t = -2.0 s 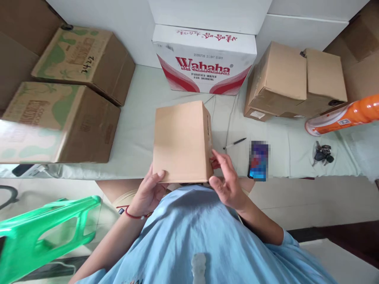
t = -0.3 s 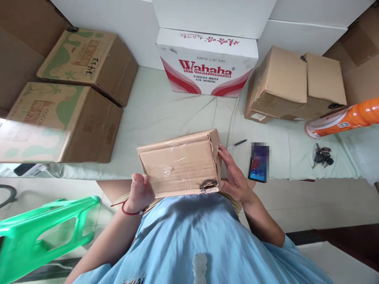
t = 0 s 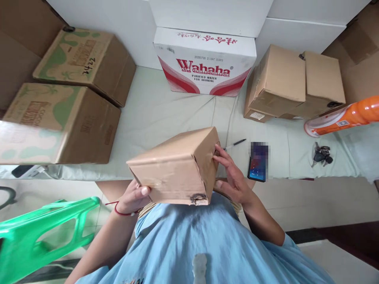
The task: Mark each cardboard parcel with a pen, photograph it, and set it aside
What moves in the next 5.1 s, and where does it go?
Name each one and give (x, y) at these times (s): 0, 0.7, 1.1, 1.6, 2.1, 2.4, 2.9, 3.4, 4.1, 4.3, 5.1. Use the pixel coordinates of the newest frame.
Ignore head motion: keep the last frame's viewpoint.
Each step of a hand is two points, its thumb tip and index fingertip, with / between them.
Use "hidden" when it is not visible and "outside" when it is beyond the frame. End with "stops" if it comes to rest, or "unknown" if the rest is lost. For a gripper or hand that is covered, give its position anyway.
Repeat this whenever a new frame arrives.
small plain brown cardboard box: (176, 167) (177, 147) (184, 147) (190, 129) (191, 120) (192, 124) (193, 125) (194, 126) (193, 123) (193, 120) (193, 129)
black and clear pen: (236, 144) (236, 144) (236, 144) (234, 142) (279, 149) (244, 146) (227, 143) (233, 137) (264, 138) (242, 148) (238, 147)
right hand: (216, 182)/(213, 157) (208, 167)/(206, 142) (216, 149)/(212, 136) (238, 144)/(235, 142) (266, 138)/(264, 143) (226, 149)/(225, 148) (214, 145)/(212, 145) (219, 138)/(217, 140) (247, 140)/(245, 146) (236, 148)/(244, 159) (250, 168)/(266, 164)

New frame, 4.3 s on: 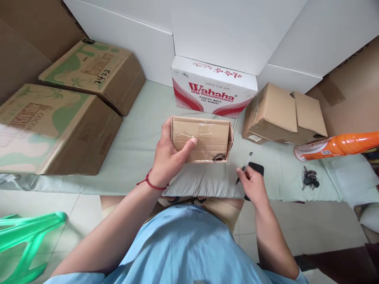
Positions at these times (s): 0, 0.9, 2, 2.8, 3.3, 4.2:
small plain brown cardboard box: (201, 140) (197, 148) (205, 140) (206, 125) (203, 135) (198, 155)
black smartphone: (255, 175) (255, 181) (257, 184) (233, 167) (259, 175) (257, 182)
left hand: (195, 140)/(180, 118) (196, 149)/(180, 130) (200, 143)/(186, 127) (207, 133)/(191, 125) unknown
right hand: (237, 169)/(243, 180) (247, 189)/(262, 185) (247, 191)/(262, 184) (213, 182)/(247, 166) (246, 185)/(267, 176) (218, 187)/(216, 166)

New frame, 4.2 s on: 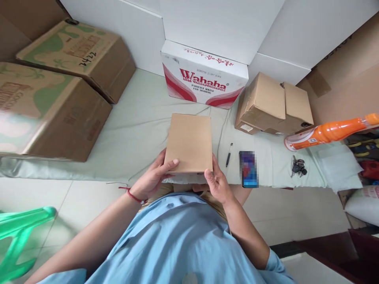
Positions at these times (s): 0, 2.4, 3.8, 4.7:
small plain brown cardboard box: (189, 144) (286, 88) stops
green-printed coconut carton: (47, 112) (82, 132) (182, 147) (168, 147)
left hand: (175, 156)/(176, 148) outside/(31, 173) (152, 202)/(140, 175) unknown
right hand: (207, 170)/(207, 153) (191, 169)/(186, 166) (228, 162)/(224, 157) (207, 185)/(211, 166)

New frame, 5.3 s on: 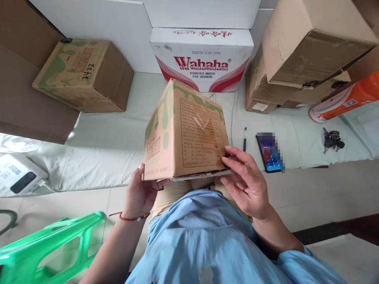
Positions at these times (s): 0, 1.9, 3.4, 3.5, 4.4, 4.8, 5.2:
green-printed coconut carton: (187, 133) (205, 143) (171, 145) (171, 145) (187, 146) stops
black and clear pen: (245, 140) (245, 140) (245, 140) (245, 140) hidden (153, 68) (144, 73)
left hand: (145, 163)/(151, 164) (152, 200)/(165, 172) (134, 214)/(128, 172) (134, 214)/(128, 172) (197, 185)/(188, 164) (195, 186)/(189, 166) (193, 185)/(189, 165)
right hand: (224, 179)/(224, 159) (250, 141)/(240, 142) (260, 155)/(252, 139) (269, 143)/(261, 128) (146, 93)/(154, 83) (138, 86)/(151, 96) (131, 96)/(142, 104)

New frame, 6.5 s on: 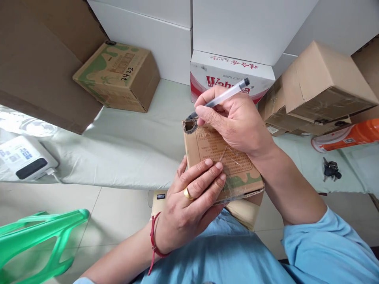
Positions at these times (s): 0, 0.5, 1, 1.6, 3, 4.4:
green-printed coconut carton: (223, 160) (223, 160) (222, 160) (221, 160) (236, 124) (241, 121)
black and clear pen: (217, 99) (224, 95) (231, 94) (259, 149) (261, 154) (261, 154)
black smartphone: (286, 174) (286, 174) (286, 174) (286, 174) (286, 174) (270, 179)
left hand: (223, 197)/(227, 179) (223, 197)/(227, 179) (222, 197)/(227, 178) (215, 197)/(220, 181) (227, 150)/(215, 135) (225, 150)/(220, 153)
right hand: (192, 108)/(199, 112) (200, 104)/(206, 111) (205, 103)/(212, 113) (255, 145)/(249, 143) (250, 149)/(251, 132) (258, 187)/(272, 177)

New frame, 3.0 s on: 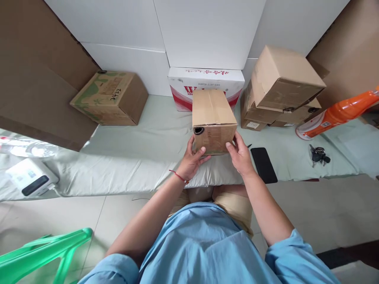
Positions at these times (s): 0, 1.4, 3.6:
black smartphone: (264, 165) (252, 169) (257, 170)
left hand: (206, 146)/(198, 135) (209, 148)/(207, 153) (206, 151)/(207, 154)
right hand: (227, 143)/(229, 128) (245, 179)/(259, 168) (252, 177)/(266, 170)

